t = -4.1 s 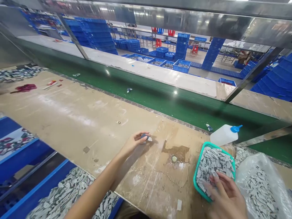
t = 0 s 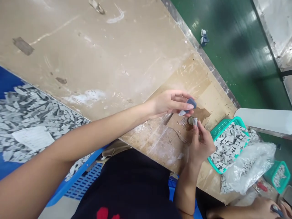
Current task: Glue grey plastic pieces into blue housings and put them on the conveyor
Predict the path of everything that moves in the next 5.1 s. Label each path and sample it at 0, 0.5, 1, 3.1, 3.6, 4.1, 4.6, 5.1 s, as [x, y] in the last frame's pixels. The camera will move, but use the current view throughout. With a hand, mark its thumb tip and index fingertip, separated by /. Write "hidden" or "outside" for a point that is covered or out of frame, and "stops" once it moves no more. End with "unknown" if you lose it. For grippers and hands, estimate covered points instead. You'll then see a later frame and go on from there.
blue and maroon housing: [191, 104] [191, 105] [190, 117] outside stops
blue housing: [204, 39] [204, 39] [204, 39] hidden hidden [215, 106] [212, 107] [214, 114]
small grey plastic piece: [195, 122] [193, 120] [203, 127] hidden hidden hidden hidden hidden
left hand: [196, 110]/[194, 102] [195, 111]/[194, 104] [191, 123]/[193, 115] outside unknown
right hand: [196, 126]/[199, 120] [193, 126]/[195, 120] [206, 133]/[205, 126] unknown

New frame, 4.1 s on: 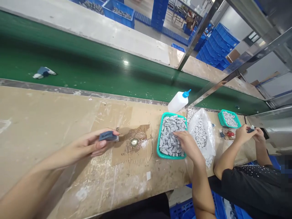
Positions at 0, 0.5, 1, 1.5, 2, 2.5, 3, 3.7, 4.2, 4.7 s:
blue housing: [108, 136] [104, 139] [96, 146] [89, 158] [36, 166] [34, 172] [57, 164] [89, 166] [86, 164] [78, 151]
small grey plastic piece: hidden hidden [165, 142] [143, 151] [132, 144] [131, 144] [130, 144] [124, 153] hidden hidden
left hand: [110, 139]/[117, 136] [115, 138]/[120, 137] [114, 143]/[120, 138] [117, 153]/[124, 142] [104, 139]/[109, 133] [107, 139]/[113, 132] [115, 144]/[117, 135] [124, 160]/[125, 152] [122, 155]/[121, 150] [102, 144]/[104, 134]
right hand: [180, 137]/[171, 134] [178, 137]/[174, 135] [164, 145]/[164, 139] [142, 152]/[138, 151] [134, 148]/[134, 142] [134, 149]/[132, 143] [134, 148]/[132, 143] [132, 155]/[124, 152] [129, 155]/[116, 150] [156, 151]/[160, 138]

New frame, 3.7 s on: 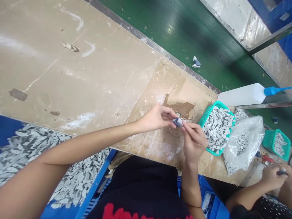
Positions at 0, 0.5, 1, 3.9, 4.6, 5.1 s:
blue housing: [176, 122] hidden [181, 102] hidden hidden hidden
blue and maroon housing: [197, 62] [197, 62] [197, 62] [225, 83] [260, 154] [268, 152]
left hand: [177, 128]/[178, 121] [176, 123]/[173, 117] [161, 102]/[164, 94] [227, 93]/[215, 78] [257, 165]/[242, 139] [254, 166]/[267, 141]
right hand: [183, 127]/[184, 122] [180, 125]/[176, 115] [213, 138]/[218, 126] unknown

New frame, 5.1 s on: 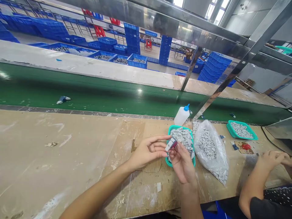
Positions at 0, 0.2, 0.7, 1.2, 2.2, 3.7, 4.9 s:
blue and maroon housing: [172, 144] [172, 147] [171, 153] [169, 151] [167, 143] [170, 138] [161, 137]
left hand: [168, 156]/[170, 138] [170, 158]/[171, 143] [167, 158]/[166, 152] [163, 155]/[164, 152] [166, 150]/[172, 138] [167, 144]/[168, 138] [164, 141]/[161, 137]
right hand: [178, 144]/[174, 142] [175, 147]/[173, 144] [179, 147]/[174, 138] [173, 155]/[174, 146] [175, 147]/[167, 142] [168, 145]/[169, 139] unknown

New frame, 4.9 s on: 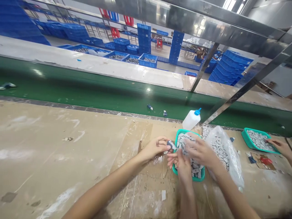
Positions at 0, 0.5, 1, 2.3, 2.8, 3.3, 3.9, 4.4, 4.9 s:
blue and maroon housing: [170, 145] [165, 141] [172, 146] [99, 98] stops
blue housing: [150, 107] [150, 107] [150, 107] [123, 102] hidden hidden [124, 139] [117, 145] [117, 146]
blue housing: [165, 113] [165, 113] [165, 113] [165, 113] [134, 106] [142, 125] stops
small grey plastic piece: hidden hidden hidden hidden hidden hidden [168, 164] [154, 155] [150, 155]
left hand: [172, 148]/[169, 142] [167, 143]/[167, 139] [172, 152]/[170, 144] [124, 104]/[128, 104] [137, 109]/[132, 106] [147, 127]/[145, 123] [134, 137]/[135, 134] [134, 138]/[135, 136] [133, 138]/[136, 138]

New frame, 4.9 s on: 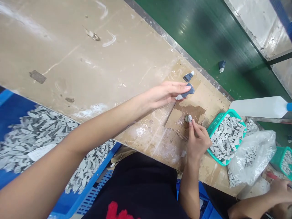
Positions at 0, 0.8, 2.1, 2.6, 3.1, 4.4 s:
blue housing: [188, 91] [193, 119] [164, 83] [153, 42] outside outside
blue housing: [222, 66] [222, 66] [222, 66] [222, 66] [205, 31] [186, 100]
small grey plastic piece: [190, 119] [209, 127] hidden hidden hidden hidden
left hand: [191, 89]/[192, 91] [194, 127]/[196, 117] [191, 80]/[188, 71] [202, 16]/[194, 3] [203, 37]/[202, 25] [194, 104]/[191, 96]
right hand: [193, 124]/[192, 119] [210, 134]/[217, 128] [258, 156]/[262, 151] [249, 156]/[248, 151] [230, 131]/[227, 131] [203, 140]/[206, 129]

